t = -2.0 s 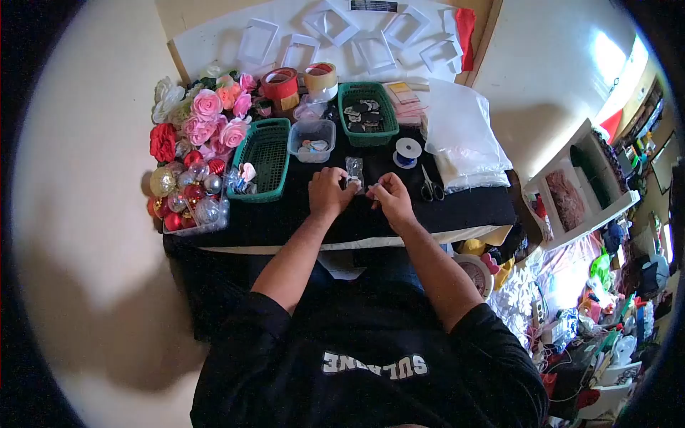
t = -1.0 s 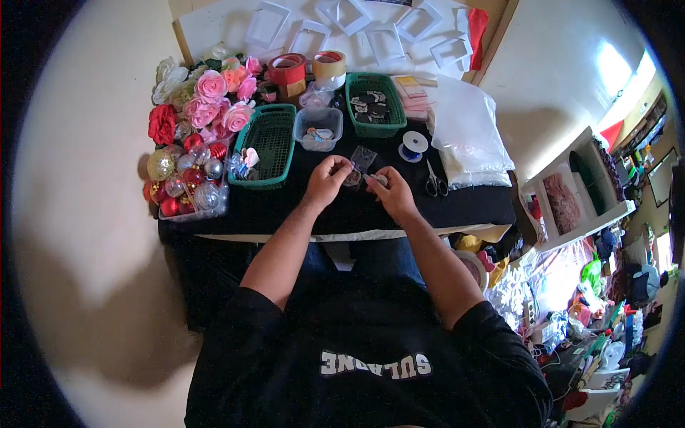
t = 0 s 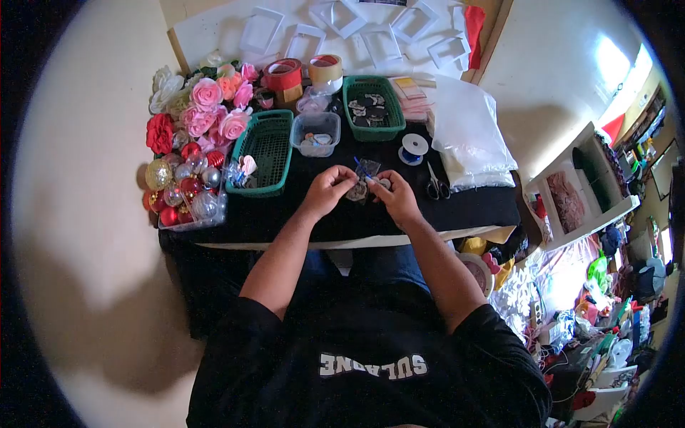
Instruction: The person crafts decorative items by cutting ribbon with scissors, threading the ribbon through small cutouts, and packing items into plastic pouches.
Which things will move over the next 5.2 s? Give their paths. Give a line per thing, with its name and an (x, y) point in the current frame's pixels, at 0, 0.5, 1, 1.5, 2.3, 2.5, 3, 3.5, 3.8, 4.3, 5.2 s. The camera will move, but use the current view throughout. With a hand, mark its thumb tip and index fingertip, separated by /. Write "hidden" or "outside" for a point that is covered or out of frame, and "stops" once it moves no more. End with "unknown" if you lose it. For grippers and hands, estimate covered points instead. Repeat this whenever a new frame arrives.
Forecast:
small clear plastic pouch with cutout: (362, 181) (360, 182) (359, 183) (360, 185) (364, 190) (363, 188) (364, 188) (363, 188) (363, 188) (362, 188) (355, 195)

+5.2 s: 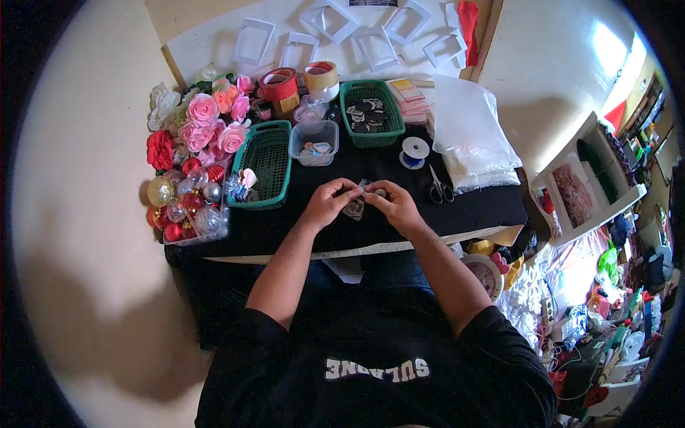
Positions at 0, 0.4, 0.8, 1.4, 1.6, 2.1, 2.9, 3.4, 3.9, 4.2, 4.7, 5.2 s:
small clear plastic pouch with cutout: (356, 203) (356, 201) (356, 198) (359, 199) (360, 197) (360, 202) (249, 187) stops
left hand: (357, 192)/(358, 191) (353, 186)/(353, 187) (353, 186)/(353, 186) (359, 192)/(359, 193) (358, 191)/(358, 192) (361, 196)/(362, 196) (244, 184)/(242, 175) (247, 189)/(242, 181) (246, 193)/(240, 189) (245, 191)/(241, 187) (246, 196)/(243, 180) (210, 209)/(199, 186)
right hand: (367, 195)/(367, 191) (370, 191)/(371, 194) (366, 196)/(369, 193) (367, 198)/(369, 197) (369, 193)/(371, 195) (370, 197)/(372, 201) (382, 185)/(375, 194) stops

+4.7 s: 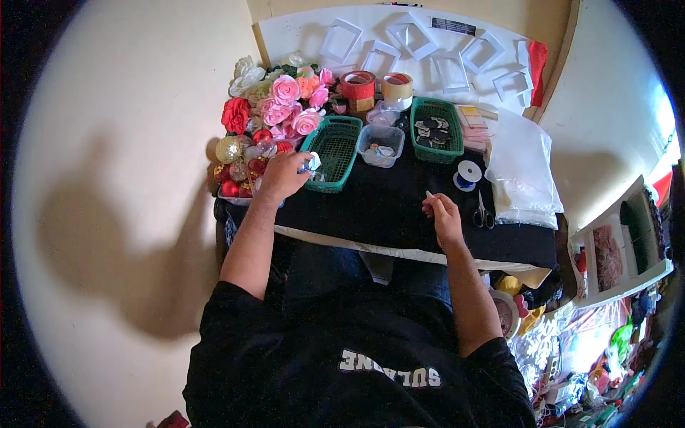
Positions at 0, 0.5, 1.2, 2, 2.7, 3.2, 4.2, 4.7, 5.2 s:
left hand: (308, 174)/(309, 159) (284, 167)/(281, 146) (80, 252)/(93, 152) (125, 96)/(164, 23) (347, 96)/(363, 82) (420, 32)/(425, 27) (429, 138)/(426, 132) (433, 139)/(433, 132) (435, 132)/(432, 128)
right hand: (430, 196)/(424, 202) (428, 195)/(423, 204) (607, 154)/(598, 124) (619, 251)/(617, 229) (545, 323)/(540, 314) (560, 272)/(551, 267) (442, 293)/(446, 283) (434, 290)/(439, 279) (434, 290)/(440, 278)

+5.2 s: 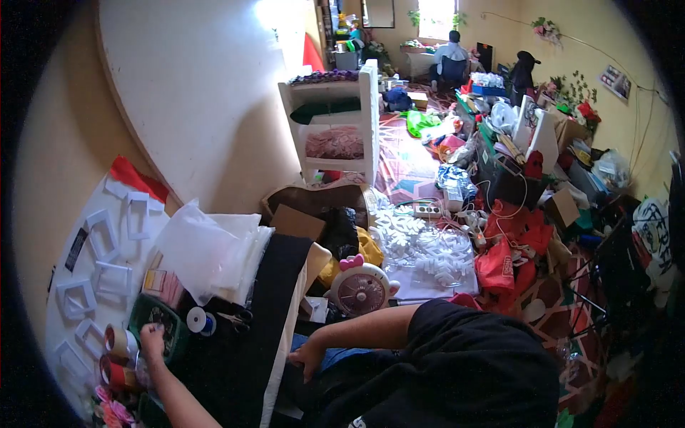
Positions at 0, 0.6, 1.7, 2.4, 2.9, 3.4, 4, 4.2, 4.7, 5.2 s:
small clear plastic pouch: hidden hidden hidden hidden (200, 384) (201, 390) (204, 392) (203, 387) (213, 394) (220, 395)
small printed cutout: hidden hidden hidden hidden (208, 391) (215, 388) (212, 377) (211, 373) (213, 381) (205, 372)
left hand: (161, 327)/(157, 327) (216, 392)/(216, 391) (224, 392)/(226, 394) (217, 394)/(219, 394) (212, 395)/(211, 392) (212, 403)/(203, 387) (202, 397)/(197, 392) (207, 393)/(205, 387) (210, 394)/(209, 390) (209, 393)/(214, 388)
right hand: (307, 382)/(299, 368) (301, 376)/(300, 366) (232, 313)/(218, 295) (230, 324)/(219, 314) (221, 399)/(215, 393) (214, 386)/(214, 387) (214, 375)/(205, 373) (211, 373)/(206, 370) (207, 368)/(210, 374) (207, 359)/(211, 365)

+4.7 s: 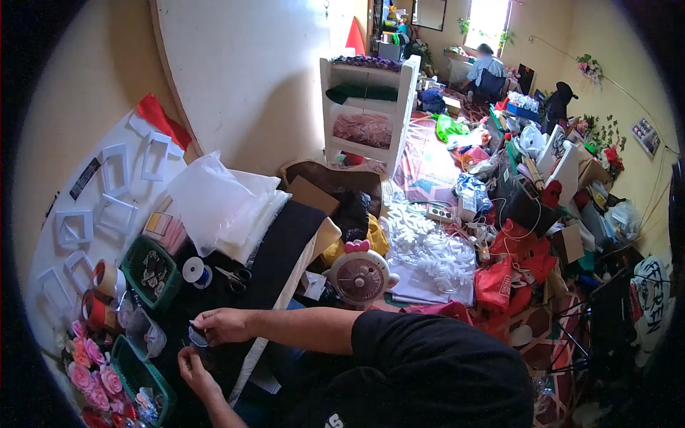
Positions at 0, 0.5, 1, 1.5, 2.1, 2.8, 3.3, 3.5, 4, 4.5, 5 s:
small clear plastic pouch: (193, 349) (200, 352) (197, 354) (203, 353) (202, 355) (200, 363) (202, 361) (202, 361) (211, 367) (206, 368) (205, 364)
small printed cutout: (197, 335) (191, 324) (190, 324) (196, 319) (191, 328) (196, 331) (203, 335) (206, 332) (206, 342) (204, 337) (201, 335)
left hand: (190, 348)/(189, 344) (190, 347)/(195, 343) (188, 353)/(196, 349) (196, 356)/(199, 352) (196, 357)/(197, 355) (194, 357)/(194, 357) (194, 358)/(198, 355) (193, 358)/(198, 354) (203, 359)/(203, 355) (199, 360)/(198, 359) (197, 359)/(199, 354)

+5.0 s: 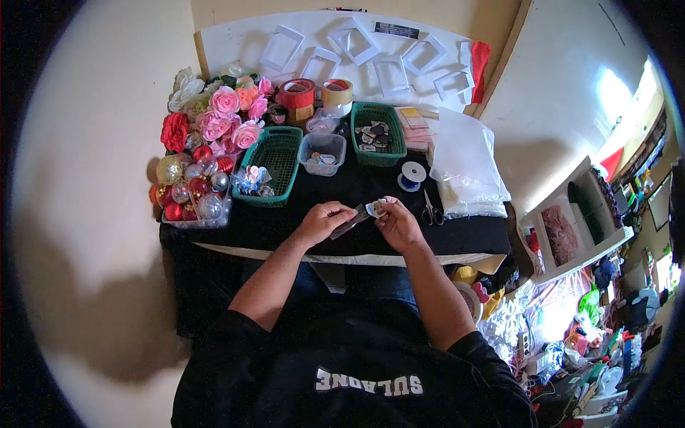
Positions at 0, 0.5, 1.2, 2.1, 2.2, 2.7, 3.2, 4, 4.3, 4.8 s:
small printed cutout: (377, 209) (379, 216) (365, 214) (353, 212) (352, 212) (354, 214) (356, 210) (350, 214) (349, 218) (344, 221)
left hand: (352, 214)/(354, 214) (352, 212)/(354, 213) (356, 220)/(356, 213) (350, 212)/(350, 207) (349, 210)/(349, 206) (351, 215)/(352, 208) (346, 207)/(347, 199) (350, 209)/(349, 201) stops
right hand: (386, 203)/(387, 201) (387, 205)/(386, 202) (377, 208)/(378, 206) (364, 217)/(367, 212) (363, 221)/(367, 213) (355, 227)/(360, 216) (366, 215)/(370, 207) (361, 219)/(365, 212) (362, 219)/(365, 214) (359, 219)/(358, 217)

